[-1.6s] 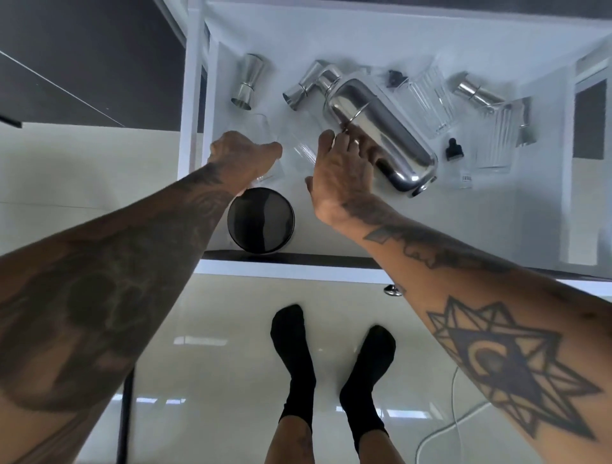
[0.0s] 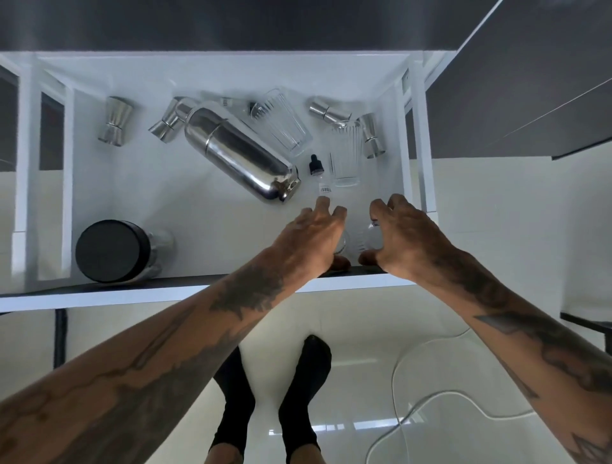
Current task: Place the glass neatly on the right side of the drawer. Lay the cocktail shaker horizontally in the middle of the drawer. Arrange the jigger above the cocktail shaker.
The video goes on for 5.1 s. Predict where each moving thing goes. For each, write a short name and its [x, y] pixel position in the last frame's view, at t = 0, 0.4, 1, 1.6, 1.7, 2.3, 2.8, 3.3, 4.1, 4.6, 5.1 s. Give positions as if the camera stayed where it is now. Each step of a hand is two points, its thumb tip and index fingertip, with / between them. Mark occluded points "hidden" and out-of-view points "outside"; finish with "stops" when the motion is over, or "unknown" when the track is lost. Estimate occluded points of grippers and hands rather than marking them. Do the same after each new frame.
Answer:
ribbed clear glass: [282, 122] [282, 122] [297, 141] [301, 111] [319, 152] [328, 195] stops
ribbed clear glass: [344, 156] [344, 156] [336, 146] [364, 150] [369, 165] [372, 188] [360, 185] stops
steel cocktail shaker: [239, 151] [239, 151] [239, 151] [239, 151] [239, 151] [239, 151] [239, 151] [191, 198] [220, 248] [231, 248] [231, 248]
steel jigger: [370, 136] [370, 136] [370, 136] [370, 136] [370, 136] [370, 136] [370, 136] [370, 136] [370, 136] [366, 141] [362, 106]
left hand: [336, 255]/[337, 214] [290, 144]/[302, 121] [279, 147]/[304, 127] [308, 140]/[298, 84] [324, 177]/[321, 127] [329, 217]/[332, 173] [164, 140]/[146, 118] [161, 148]/[155, 161] [178, 230]/[161, 248] [219, 216]/[237, 212] [234, 221]/[239, 223]
right hand: [363, 256]/[369, 211] [358, 163]/[380, 165] [320, 176]/[348, 172] [368, 171]/[385, 133] [368, 184]/[382, 142] [369, 204]/[370, 162] [324, 147]/[323, 132] [182, 236]/[205, 195] [261, 261]/[240, 212] [345, 112]/[354, 99] [348, 100]/[364, 84]

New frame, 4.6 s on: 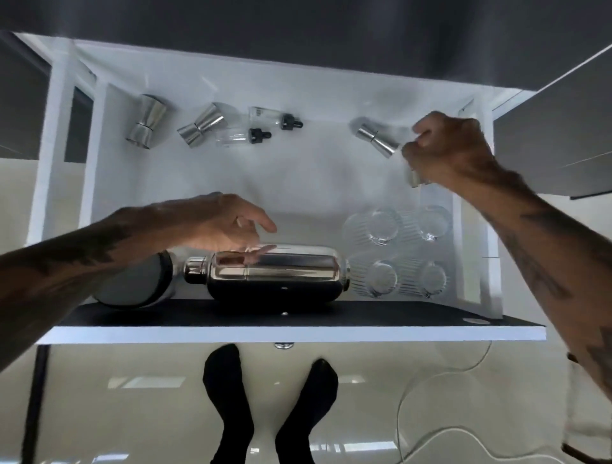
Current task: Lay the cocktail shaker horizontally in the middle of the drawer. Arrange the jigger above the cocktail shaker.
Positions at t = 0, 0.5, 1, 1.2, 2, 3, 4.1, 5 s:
steel jigger: [416, 170] [417, 134] [250, 218] [246, 229] stops
steel jigger: [377, 139] [377, 139] [377, 139] [377, 139] [301, 203] [272, 233] stops
steel jigger: [146, 121] [146, 121] [146, 121] [146, 121] [146, 121] hidden [294, 177] [300, 233]
steel jigger: [201, 125] [201, 125] [201, 125] [201, 125] [201, 125] [201, 125] [321, 203] [329, 235]
left hand: [261, 239]/[279, 236] [278, 247]/[282, 250] [235, 238]/[244, 195] [236, 252]/[246, 206] [240, 248]/[251, 215] [146, 117]/[138, 98] [289, 199]/[295, 165] [304, 252]/[309, 212]
right hand: [410, 141]/[416, 127] [414, 129]/[430, 113] [253, 231]/[243, 202] [275, 224]/[253, 203] [283, 209]/[292, 191] [261, 138]/[260, 122] [324, 209]/[314, 186] [334, 250]/[315, 210]

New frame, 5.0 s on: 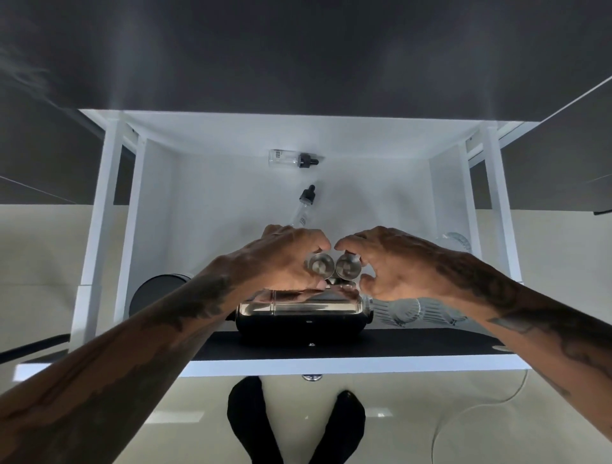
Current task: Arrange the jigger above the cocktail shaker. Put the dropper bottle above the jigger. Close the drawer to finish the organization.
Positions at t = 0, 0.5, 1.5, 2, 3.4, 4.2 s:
clear dropper bottle with black cap: [304, 204] [288, 205] [315, 241] [312, 245] [309, 280] [309, 280]
clear dropper bottle with black cap: [293, 159] [298, 160] [288, 236] [290, 245] [278, 284] [278, 284]
white drawer with dark front: [306, 239] [306, 239] [306, 239] [306, 239] [304, 273] [301, 174]
left hand: [326, 283]/[328, 244] [284, 164]/[293, 142] [277, 253]/[287, 234] [272, 249]/[292, 239] [248, 438]/[224, 366] [255, 273]/[230, 209]
right hand: [354, 280]/[334, 242] [289, 185]/[299, 198] [326, 249]/[306, 238] [326, 247]/[305, 240] [360, 421]/[388, 350] [350, 255]/[383, 200]

